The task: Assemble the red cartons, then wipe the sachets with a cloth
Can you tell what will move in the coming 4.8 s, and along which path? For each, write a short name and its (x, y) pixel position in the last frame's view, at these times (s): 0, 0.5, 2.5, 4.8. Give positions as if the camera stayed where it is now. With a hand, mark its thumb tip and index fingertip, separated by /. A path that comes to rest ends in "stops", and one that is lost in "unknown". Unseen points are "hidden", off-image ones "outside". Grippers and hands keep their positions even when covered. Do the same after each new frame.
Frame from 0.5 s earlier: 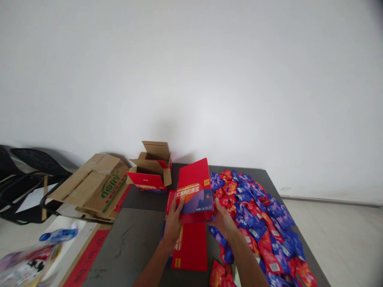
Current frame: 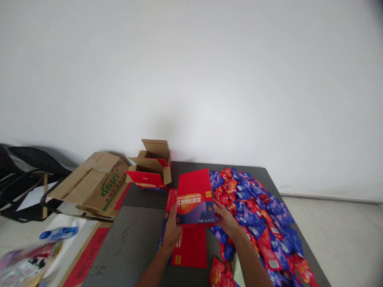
red printed carton: (195, 201) (195, 204) (194, 225) (196, 227)
left hand: (179, 226)/(177, 203) (185, 217)/(186, 209) (174, 214)/(170, 202) (193, 243)/(191, 232)
right hand: (215, 206)/(212, 198) (214, 208)/(210, 202) (217, 220)/(217, 218) (202, 236)/(199, 231)

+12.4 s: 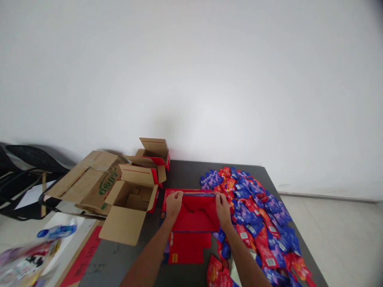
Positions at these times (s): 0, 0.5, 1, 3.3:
red printed carton: (196, 213) (195, 207) (194, 201) (192, 219)

